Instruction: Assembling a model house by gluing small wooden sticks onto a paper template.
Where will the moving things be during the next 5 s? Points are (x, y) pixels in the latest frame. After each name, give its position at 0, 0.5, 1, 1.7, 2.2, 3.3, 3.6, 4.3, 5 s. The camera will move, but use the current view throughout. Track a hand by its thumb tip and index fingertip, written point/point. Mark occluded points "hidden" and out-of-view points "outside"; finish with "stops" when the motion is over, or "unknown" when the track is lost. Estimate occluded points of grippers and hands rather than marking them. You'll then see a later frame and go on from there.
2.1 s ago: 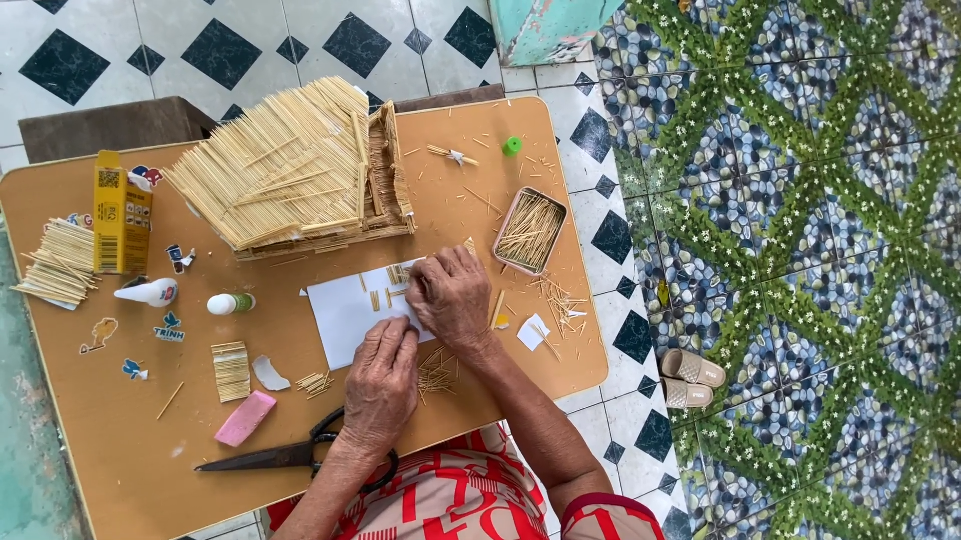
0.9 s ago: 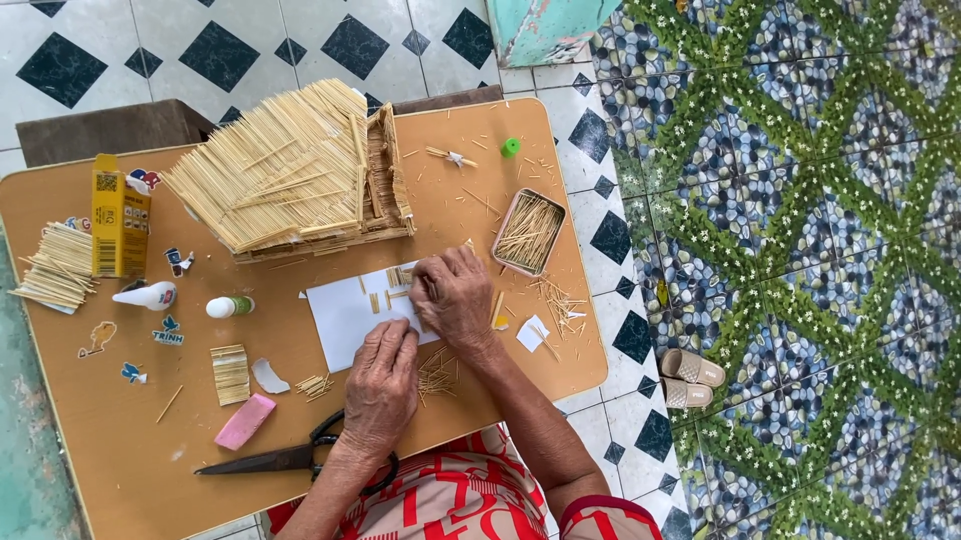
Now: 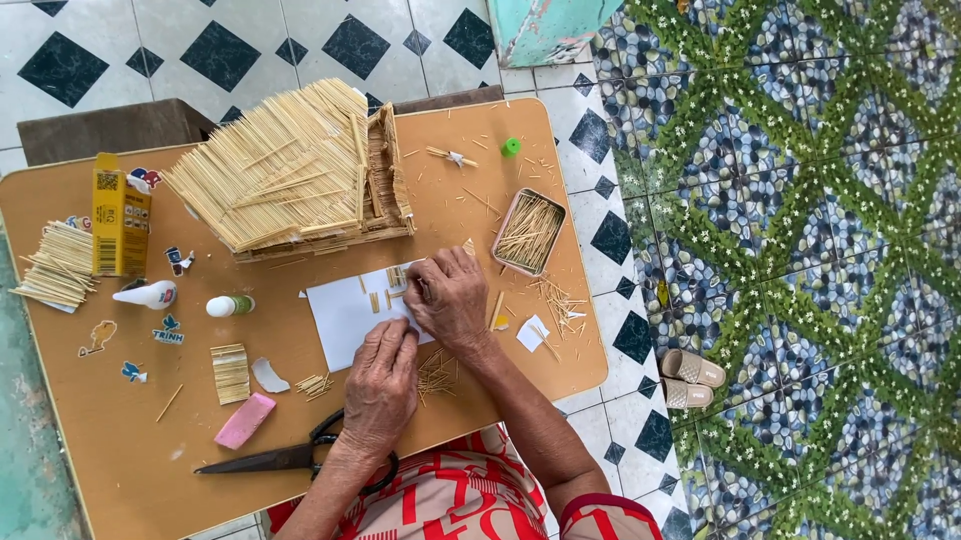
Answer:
short wooden stick: hidden hidden hidden (432, 271) (426, 277) (404, 275) stops
left hand: (405, 353)/(414, 329) (406, 354)/(413, 329) (408, 355)/(414, 330) (416, 362)/(416, 342) (397, 364)/(394, 346) (375, 374)/(367, 354) (376, 374)/(370, 355) (378, 378)/(375, 361) (346, 382)/(335, 358)
right hand: (414, 274)/(416, 274) (413, 273)/(415, 275) (424, 268)/(426, 270) (442, 267)/(441, 270) (435, 273)/(433, 272) (415, 271)/(415, 276) (419, 274)/(417, 277) stops

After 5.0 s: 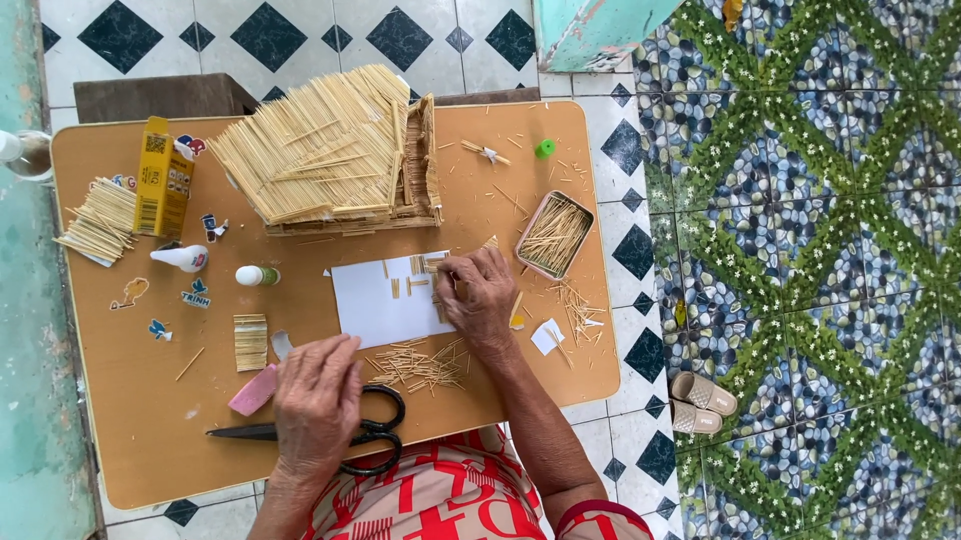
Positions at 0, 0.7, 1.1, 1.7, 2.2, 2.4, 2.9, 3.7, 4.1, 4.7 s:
short wooden stick: (434, 266) (449, 270) (451, 266) (455, 264) (454, 264) (455, 263) (463, 287) (479, 309) (479, 304) (474, 295)
left hand: (361, 362)/(352, 337) (456, 353)/(450, 337) (450, 348)/(450, 344) (450, 345)/(448, 348) (452, 341)/(447, 345) (450, 347)/(447, 347) (400, 350)/(391, 334) (433, 350)/(440, 359) (428, 351)/(439, 359) (414, 352)/(409, 356)
right hand: (448, 264)/(444, 265) (457, 265)/(454, 268) (461, 263)/(456, 267) (461, 262)/(458, 267) (463, 263)/(458, 264) (463, 261)/(459, 263) (478, 287)/(473, 287) (492, 307)/(492, 308) (495, 305)/(490, 302) (489, 297)/(488, 291)

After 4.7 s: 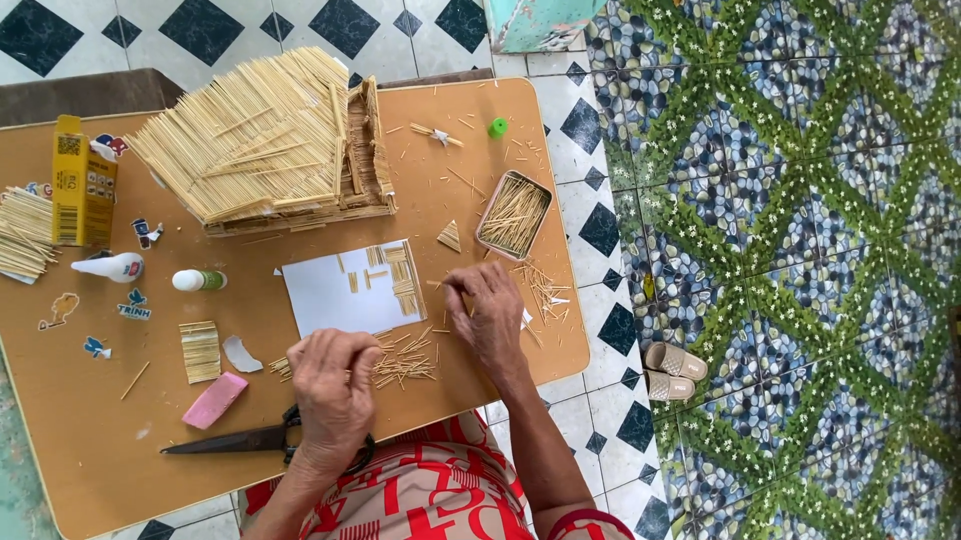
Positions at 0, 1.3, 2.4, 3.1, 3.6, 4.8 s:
short wooden stick: (434, 283) (427, 256) stops
left hand: (375, 347)/(371, 351) (391, 360)/(403, 355) (404, 373)/(409, 364) (402, 367)/(405, 364) (405, 368)/(413, 363) (413, 361)/(415, 364)
right hand: (451, 284)/(450, 279) (390, 357)/(387, 347) (405, 366)/(405, 351) (400, 358)/(398, 347) (408, 360)/(415, 356) (420, 355)/(421, 356)

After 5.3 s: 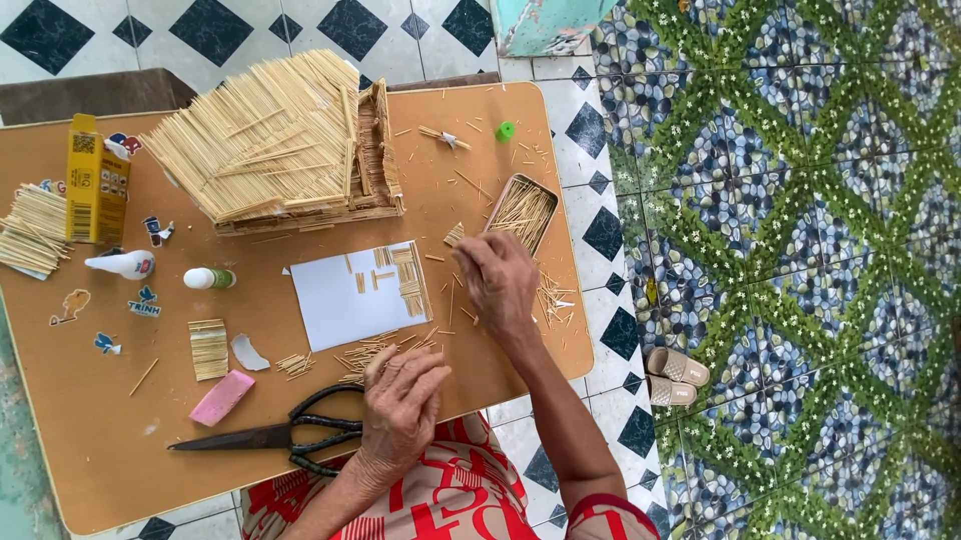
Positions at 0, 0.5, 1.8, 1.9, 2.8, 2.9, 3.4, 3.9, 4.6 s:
left hand: (443, 376)/(447, 368) (423, 379)/(430, 370) (337, 264)/(345, 258) (339, 277)/(344, 269) (364, 289)/(353, 261) (366, 289)/(354, 257) (366, 291)/(357, 255) (367, 290)/(363, 261) (368, 290)/(364, 262)
right hand: (451, 251)/(460, 244) (437, 211)/(442, 215) (355, 248)/(364, 249) (359, 252)/(367, 250) (357, 246)/(369, 251) (358, 246)/(369, 250) (360, 249)/(370, 251) stops

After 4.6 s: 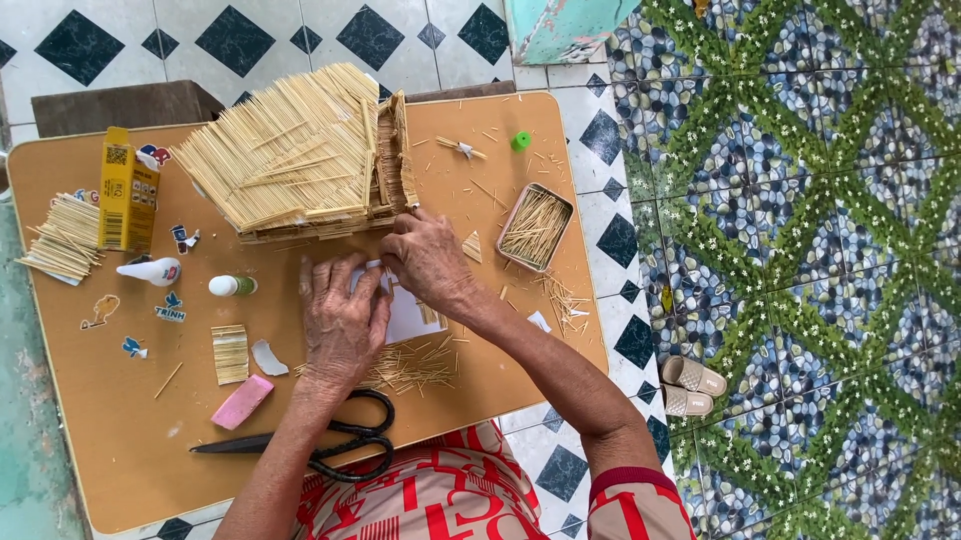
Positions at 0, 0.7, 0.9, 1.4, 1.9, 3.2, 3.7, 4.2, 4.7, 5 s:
left hand: (385, 298)/(382, 271) (384, 300)/(380, 269) (385, 300)/(381, 269) (382, 298)/(375, 260) (377, 309)/(365, 259) (363, 306)/(358, 264) stops
right hand: (383, 260)/(387, 259) (385, 260)/(390, 259) (390, 254)/(394, 254) (402, 252)/(397, 250) (397, 266)/(388, 255) (372, 260)/(387, 262) (391, 255)/(396, 256) (443, 337)/(438, 341) (415, 275)/(404, 277) (407, 270)/(395, 273)

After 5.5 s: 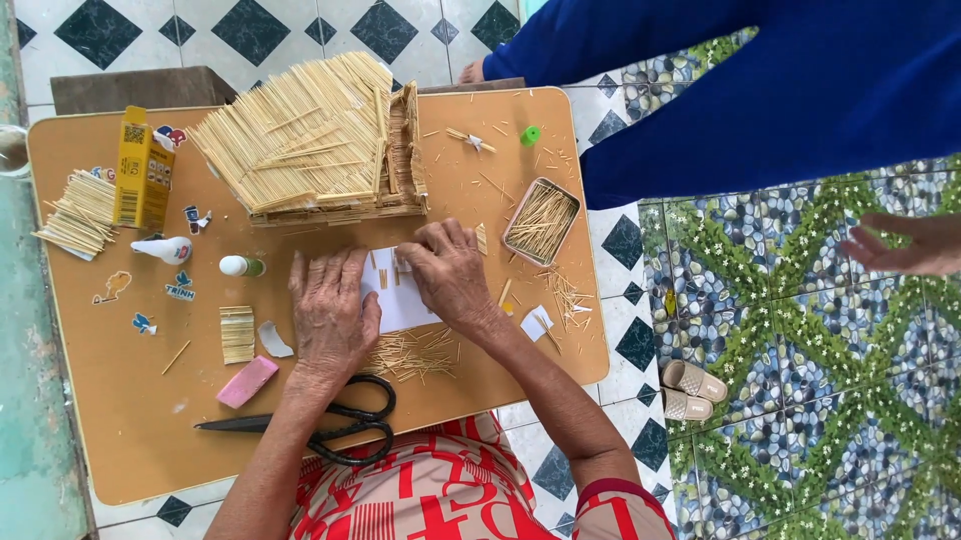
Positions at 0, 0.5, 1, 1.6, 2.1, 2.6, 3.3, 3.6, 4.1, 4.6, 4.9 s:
left hand: (371, 299)/(364, 249) (370, 297)/(365, 250) (369, 297)/(366, 250) (368, 290)/(366, 249) (366, 290)/(362, 249) (365, 287)/(363, 251) (394, 283)/(391, 264) (391, 276)/(390, 268) (376, 292)/(359, 251) (387, 303)/(362, 252) (385, 301)/(360, 248)
right hand: (409, 251)/(403, 258) (389, 259)/(392, 251) (393, 254)/(393, 251) (474, 254)/(460, 246) (456, 254)/(459, 254) (461, 256)/(467, 258) (397, 271)/(395, 258) (395, 269)/(388, 265) (406, 254)/(406, 252) (399, 263)/(400, 263) (398, 264)/(401, 262)

